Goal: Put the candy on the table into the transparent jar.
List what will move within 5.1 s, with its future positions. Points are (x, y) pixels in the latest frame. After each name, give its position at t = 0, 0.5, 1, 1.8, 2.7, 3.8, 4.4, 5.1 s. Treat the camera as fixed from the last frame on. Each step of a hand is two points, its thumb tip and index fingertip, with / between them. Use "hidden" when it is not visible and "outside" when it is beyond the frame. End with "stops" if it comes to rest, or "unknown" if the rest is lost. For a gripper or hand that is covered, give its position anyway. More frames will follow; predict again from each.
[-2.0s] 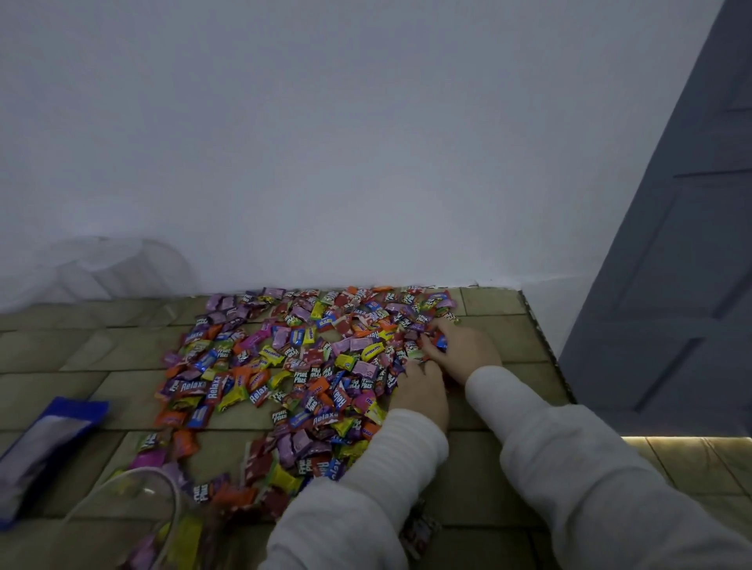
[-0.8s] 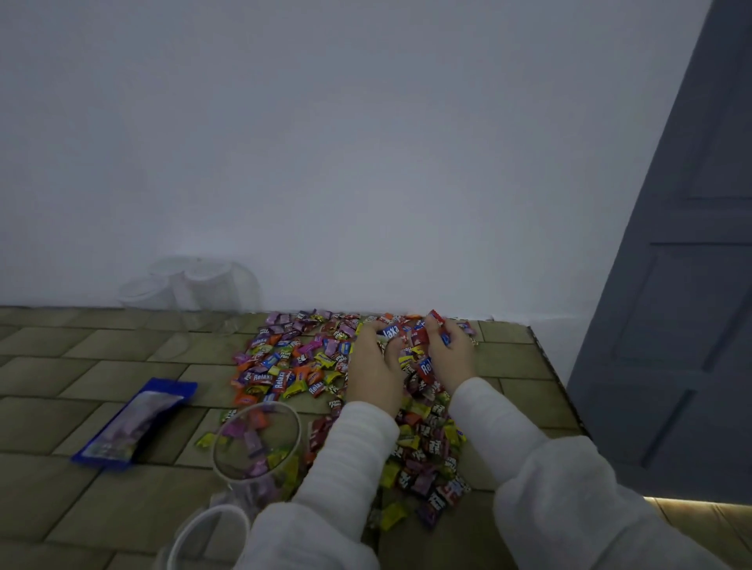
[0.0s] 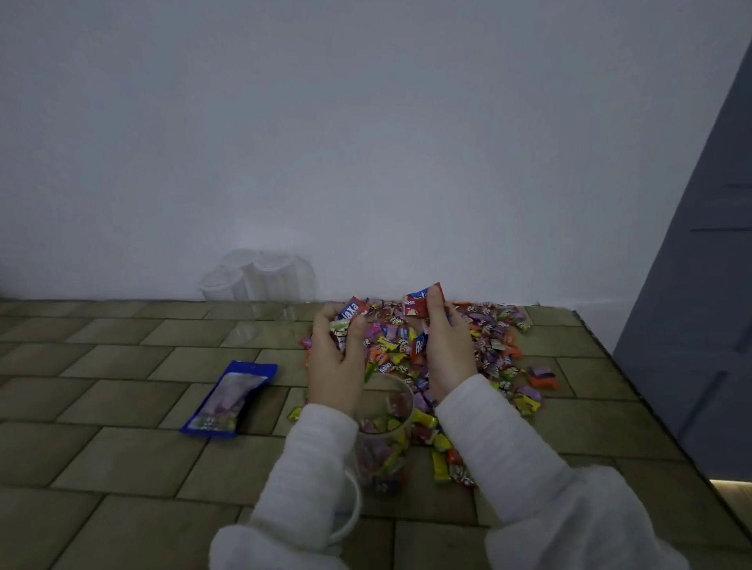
handful of wrapped candies: (348, 317) (344, 344) (355, 351) hidden hidden hidden hidden hidden
handful of wrapped candies: (422, 303) (410, 323) (409, 325) (408, 326) (396, 338) (371, 387) hidden hidden
left hand: (363, 310)/(353, 306) (359, 334)/(352, 326) (367, 353)/(360, 341) (372, 370)/(370, 365) (338, 362)/(387, 383) (339, 361)/(381, 377) (364, 337)/(374, 333) (504, 390)/(504, 373)
right hand: (431, 289)/(410, 299) (422, 304)/(413, 309) (421, 308)/(406, 317) (420, 309)/(402, 323) (399, 322)/(394, 322) (366, 376)/(357, 370) (433, 354)/(420, 358) (495, 394)/(495, 381)

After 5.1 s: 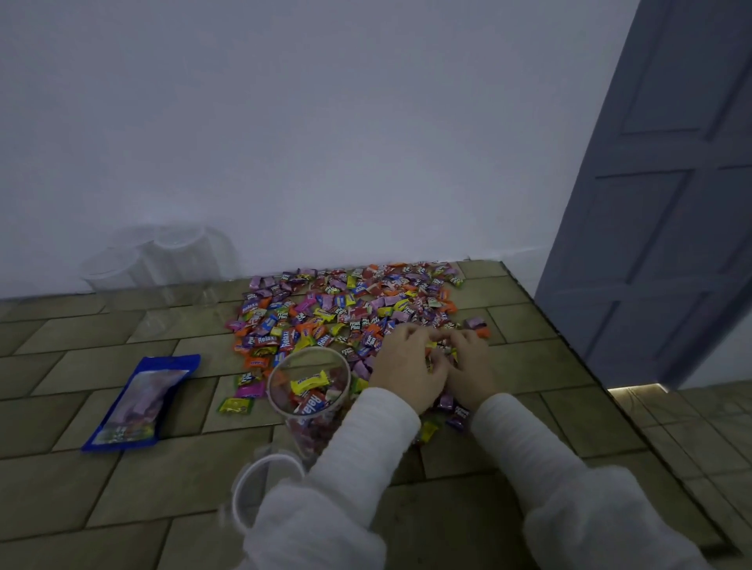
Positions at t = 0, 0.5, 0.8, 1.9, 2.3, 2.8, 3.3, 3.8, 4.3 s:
handful of wrapped candies: hidden hidden (391, 365) (378, 257) (288, 287) (266, 327) (287, 337) hidden hidden
handful of wrapped candies: hidden hidden (442, 355) (430, 262) (358, 274) (342, 291) (336, 296) (327, 302) (329, 316)
left hand: (442, 347)/(441, 331) (438, 391)/(420, 358) (419, 378)/(410, 359) (383, 259)/(375, 260) (302, 283)/(298, 285) (282, 311)/(273, 302) (293, 330)/(309, 330) (261, 327)/(290, 325) (252, 337)/(316, 350)
right hand: (434, 351)/(433, 339) (431, 359)/(433, 331) (431, 354)/(434, 336) (416, 246)/(404, 253) (364, 250)/(361, 263) (350, 272)/(349, 280) (343, 277)/(360, 282) (327, 279)/(340, 296) (303, 299)/(320, 292)

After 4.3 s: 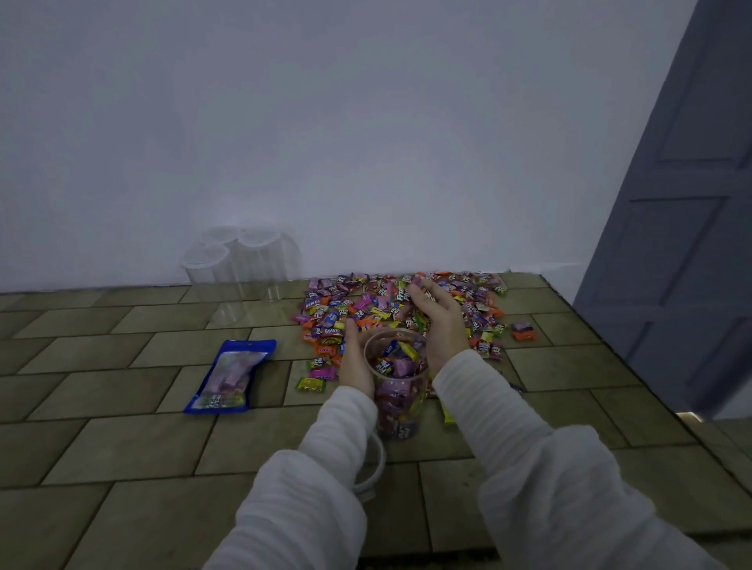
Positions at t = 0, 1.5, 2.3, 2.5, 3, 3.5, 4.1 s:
left hand: (348, 316)/(396, 332) (360, 320)/(396, 335) (499, 321)/(509, 312) (475, 384)/(469, 353) (491, 372)/(470, 375) (490, 365)/(467, 356) (465, 361)/(458, 357)
right hand: (403, 282)/(403, 282) (388, 365)/(379, 359) (489, 327)/(488, 324) (474, 365)/(477, 342) (476, 360)/(472, 340) (478, 351)/(475, 345) (484, 340)/(487, 350)

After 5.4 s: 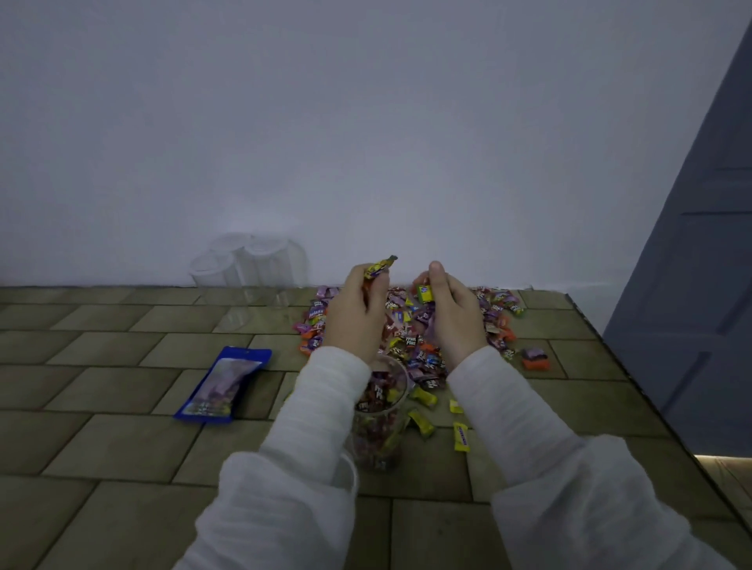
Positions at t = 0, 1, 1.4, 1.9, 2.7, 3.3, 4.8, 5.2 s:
handful of wrapped candies: (377, 271) (353, 357) hidden hidden hidden hidden hidden hidden
handful of wrapped candies: (425, 293) (395, 324) (396, 325) (390, 326) (381, 347) (373, 380) hidden hidden
left hand: (384, 271)/(387, 275) (369, 348)/(371, 328) (332, 330)/(341, 323) (329, 337)/(373, 354) (334, 345)/(375, 360) stops
right hand: (434, 261)/(412, 288) (412, 294)/(384, 313) (412, 295)/(386, 313) (406, 297)/(380, 316) (367, 330)/(364, 340) (388, 365)/(353, 331) (381, 375)/(372, 365) (347, 390)/(348, 378)

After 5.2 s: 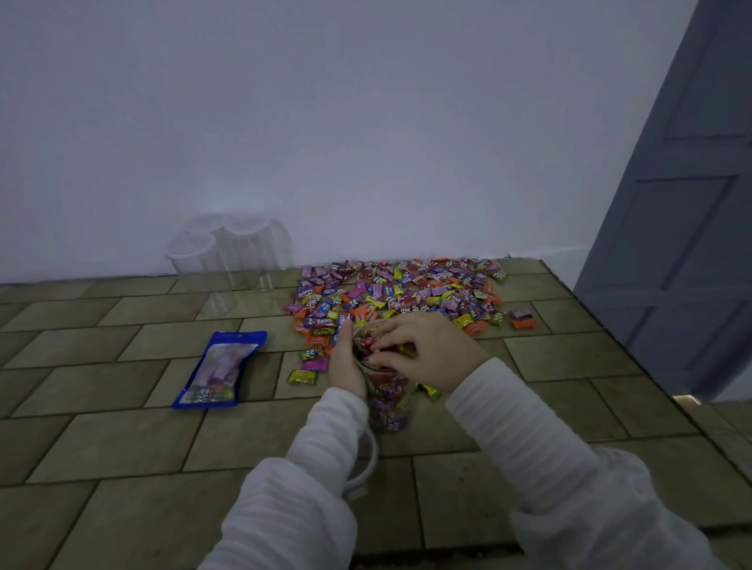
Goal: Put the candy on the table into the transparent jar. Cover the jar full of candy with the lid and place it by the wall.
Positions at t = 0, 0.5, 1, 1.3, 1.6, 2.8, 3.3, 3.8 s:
transparent plastic jar: (388, 378) (386, 375) (388, 375) (389, 378) (387, 329) (270, 259) (252, 273) (251, 275)
round clear lid with white rim: (363, 457) (363, 457) (341, 456) (332, 438) (328, 370) (242, 313) (245, 328) (248, 331)
left hand: (349, 314)/(382, 329) (345, 315)/(383, 328) (329, 428)/(326, 416) (319, 406)/(322, 398) (306, 352)/(312, 348) (236, 316)/(240, 319) (228, 329)/(227, 331) (216, 259)/(213, 271)
right hand: (369, 355)/(366, 345) (375, 391)/(397, 302) (370, 396)/(394, 331) (372, 391)/(393, 327) (367, 333)/(390, 279) (242, 249)/(272, 222) (227, 270)/(253, 240) (279, 237)/(278, 234)

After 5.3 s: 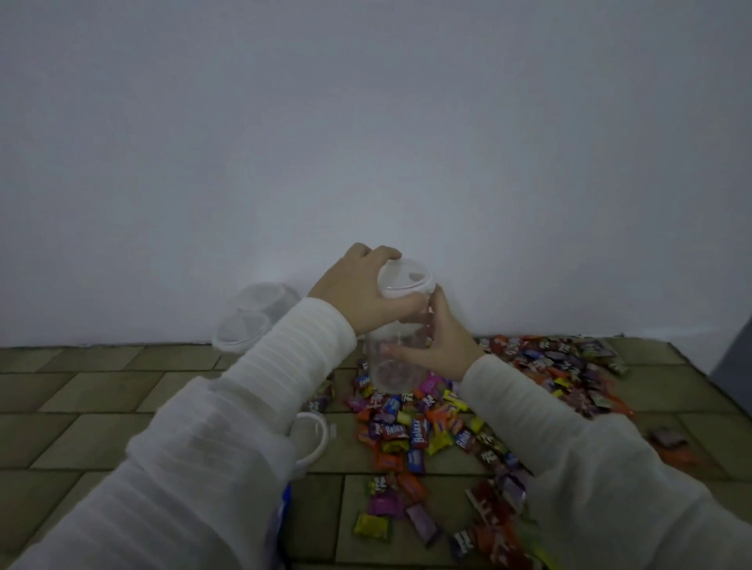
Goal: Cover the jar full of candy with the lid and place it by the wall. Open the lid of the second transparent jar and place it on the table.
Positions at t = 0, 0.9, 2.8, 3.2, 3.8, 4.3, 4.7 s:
transparent plastic jar: (399, 335) outside outside outside outside outside outside
round clear lid with white rim: (403, 279) (512, 540) (461, 537) (469, 549) (482, 569) (432, 496) outside
blue candy bag: (282, 517) (242, 558) stops
left hand: (429, 299)/(406, 252) outside/(532, 486) (535, 549)/(487, 481) unknown
right hand: (381, 349)/(407, 284) outside/(490, 496) outside/(441, 517) unknown

